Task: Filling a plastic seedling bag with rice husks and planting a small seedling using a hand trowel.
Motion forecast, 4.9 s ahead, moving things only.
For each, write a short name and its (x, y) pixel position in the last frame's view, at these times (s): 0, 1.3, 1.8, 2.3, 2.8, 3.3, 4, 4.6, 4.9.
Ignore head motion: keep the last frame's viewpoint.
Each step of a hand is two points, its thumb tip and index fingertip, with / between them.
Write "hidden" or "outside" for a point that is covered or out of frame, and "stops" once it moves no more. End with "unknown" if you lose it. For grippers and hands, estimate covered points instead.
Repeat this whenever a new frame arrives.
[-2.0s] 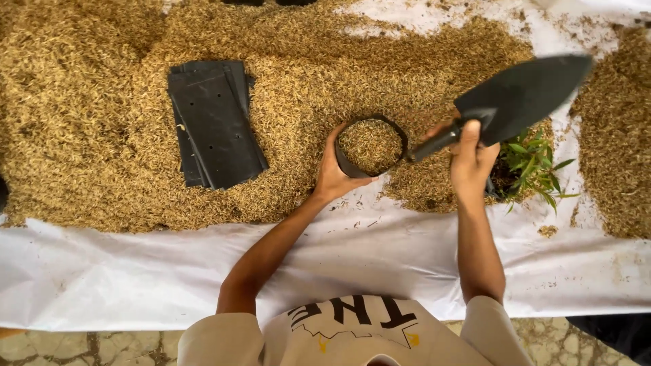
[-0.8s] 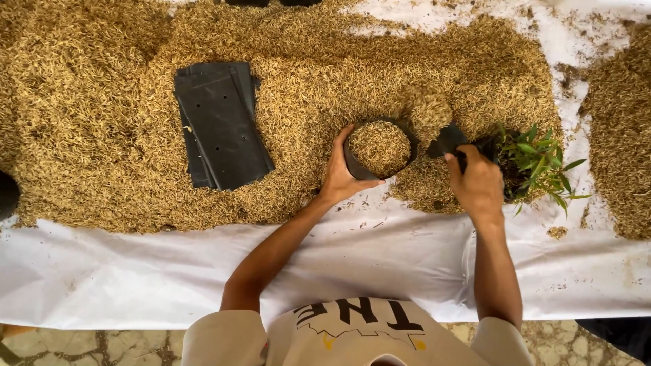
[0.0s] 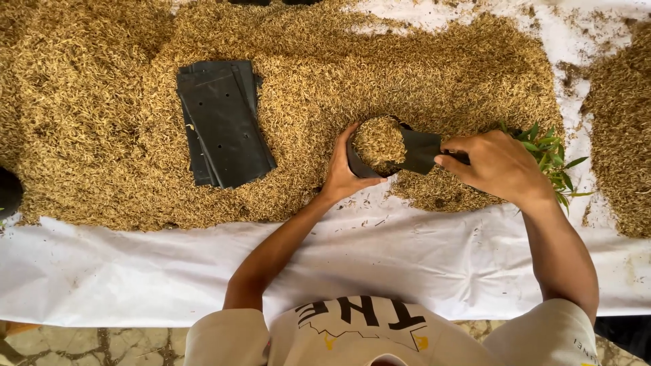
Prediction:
black hand trowel: (419, 151) (423, 124) (447, 127) (425, 134) (423, 128) (458, 109) (454, 137) (463, 165) (477, 145)
left hand: (385, 181)/(354, 123) (386, 181)/(356, 127) (384, 180)/(356, 127) (386, 180)/(356, 126) (385, 180)/(352, 125) (386, 184)/(355, 125) (355, 107)/(399, 110) (363, 113)/(403, 115) (368, 117)/(403, 117)
right hand: (447, 159)/(444, 147) (426, 135)/(432, 130) (457, 144)/(461, 133) (451, 147)/(449, 138) (451, 133)/(445, 124) (481, 116)/(484, 110) (429, 137)/(436, 118) (431, 156)/(436, 147) (453, 143)/(465, 124)

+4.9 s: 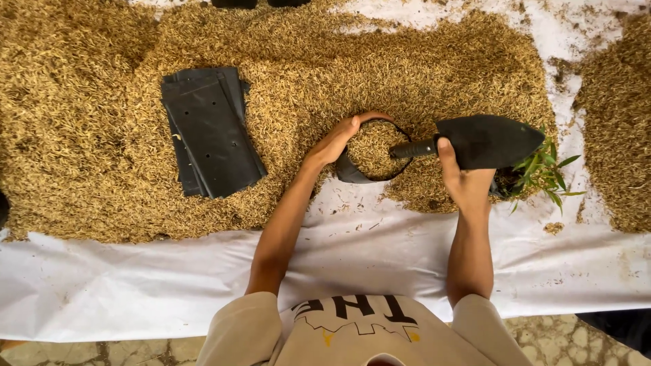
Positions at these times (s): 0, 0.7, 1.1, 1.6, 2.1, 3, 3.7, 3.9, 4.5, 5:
black hand trowel: (468, 143) (451, 136) (434, 151) (423, 168) (404, 178) (431, 175) (475, 155) (477, 145) (452, 135) (446, 155)
left hand: (358, 118)/(395, 117) (347, 116)/(395, 116) (347, 116)/(397, 119) (345, 113)/(396, 118) (345, 116)/(397, 116) (353, 120)/(396, 117) (359, 119)/(396, 118) (359, 119)/(395, 118) (356, 121)/(395, 118) (351, 121)/(398, 121)
right hand: (444, 142)/(455, 122) (428, 136)/(440, 116) (410, 145)/(411, 141) (398, 158)/(395, 161) (395, 167)/(391, 167) (414, 170)/(412, 174) (448, 146)/(446, 141) (455, 137)/(456, 124) (430, 134)/(442, 113) (414, 148)/(412, 138)

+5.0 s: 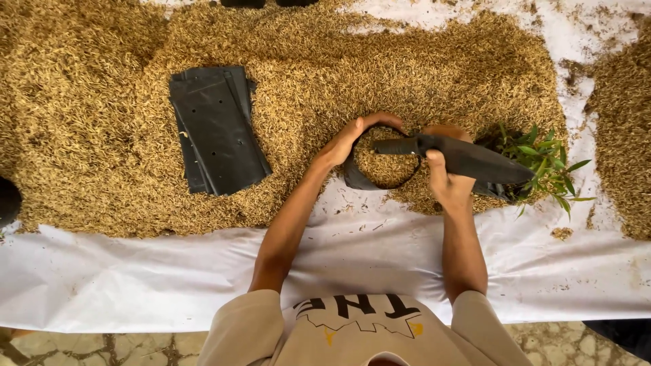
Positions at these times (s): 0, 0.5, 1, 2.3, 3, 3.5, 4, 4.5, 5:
black hand trowel: (453, 156) (426, 168) (454, 149) (416, 142) stops
small green seedling: hidden hidden hidden hidden hidden hidden (541, 170) (400, 134) (384, 139)
left hand: (358, 119)/(404, 120) (360, 120)/(405, 122) (364, 123)/(406, 125) (391, 157)/(376, 155) (392, 157)/(372, 160) (393, 157)/(370, 162) (396, 161)/(368, 165) (393, 162)/(379, 162) (360, 158)/(360, 152)
right hand: (421, 148)/(419, 137) (406, 161)/(403, 155) (427, 146)/(433, 138) (448, 166)/(450, 160) (500, 208)/(517, 200) (507, 191)/(510, 190) (517, 179)/(523, 173) (403, 144)/(405, 139) (385, 153)/(388, 151)

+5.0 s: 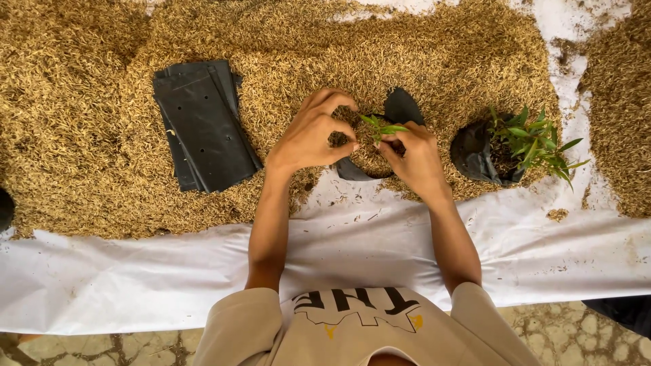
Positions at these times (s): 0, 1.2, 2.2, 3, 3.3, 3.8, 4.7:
black hand trowel: (404, 110) (404, 110) (404, 110) (409, 123) (425, 131) (437, 147) (419, 129)
small green seedling: (378, 128) (380, 117) (384, 134) (390, 138) (369, 134) (374, 136) (374, 138)
left hand: (356, 149)/(354, 143) (371, 136)/(370, 129) (360, 150)/(366, 138) (374, 150)/(373, 141) (367, 146)/(366, 138) (366, 146)/(369, 139) (365, 144)/(378, 125)
right hand: (381, 142)/(384, 140) (389, 151)/(380, 140) (389, 145)/(384, 134) (411, 167)/(425, 151) (437, 165)/(444, 146) (451, 175)/(458, 159) (422, 148)/(433, 137)

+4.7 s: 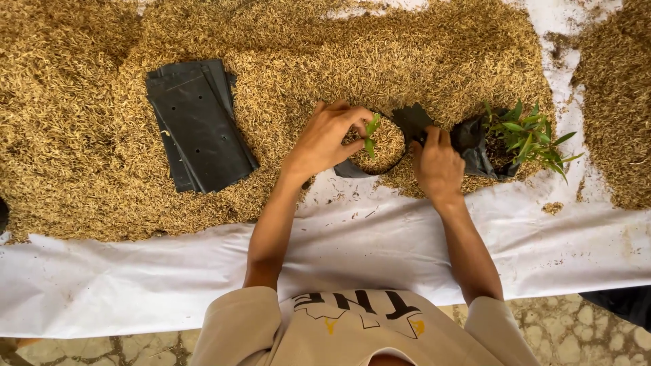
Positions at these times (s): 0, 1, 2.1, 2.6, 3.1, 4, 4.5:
black hand trowel: (415, 125) (429, 128) (431, 114) (455, 163) (414, 172) (445, 129) (412, 113)
small green seedling: (370, 135) (379, 136) (379, 140) (384, 142) (387, 138) (376, 139) (376, 139)
left hand: (361, 141)/(374, 122) (371, 145)/(379, 136) (365, 141)/(383, 135) (374, 140)/(377, 136) (376, 138)/(376, 135) (359, 168)/(354, 123) (342, 144)/(353, 127)
right hand: (419, 144)/(429, 133) (454, 148)/(464, 132) (448, 136)/(452, 128) (484, 184)/(483, 166) (449, 183)/(444, 167) (470, 136)/(475, 131) (432, 133)/(437, 124)

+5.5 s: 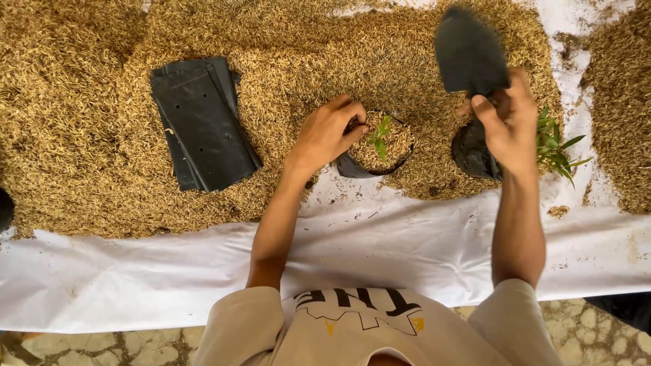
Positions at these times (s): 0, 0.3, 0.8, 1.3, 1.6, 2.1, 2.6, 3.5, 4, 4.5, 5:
black hand trowel: (475, 69) (480, 65) (454, 77) (446, 96) (456, 107) (470, 106) (461, 118) (454, 117) (458, 116) (460, 126) (467, 130)
open black seedling bag of rice husks: (375, 145) (377, 146) (374, 146) (376, 146) (376, 146) (374, 144) (369, 143) (359, 148) (365, 146) (371, 141) (371, 141)
left hand: (359, 126)/(360, 122) (357, 121)/(360, 117) (354, 116)/(358, 118) (354, 116)/(357, 119) (355, 116)/(356, 119) (377, 115)/(387, 113) (396, 124)/(403, 127) (369, 115)/(374, 114) (374, 104)/(380, 106) (355, 144)/(375, 98) (365, 179)/(362, 106)
right hand: (472, 96)/(478, 89) (448, 81)/(448, 73) (425, 88)/(423, 75) (421, 101)/(417, 85) (436, 110)/(438, 96) (448, 113)/(444, 98) (442, 116)/(434, 108) (430, 121)/(431, 107) (434, 115)/(428, 109) (443, 125)/(434, 121) (441, 131)/(438, 126)

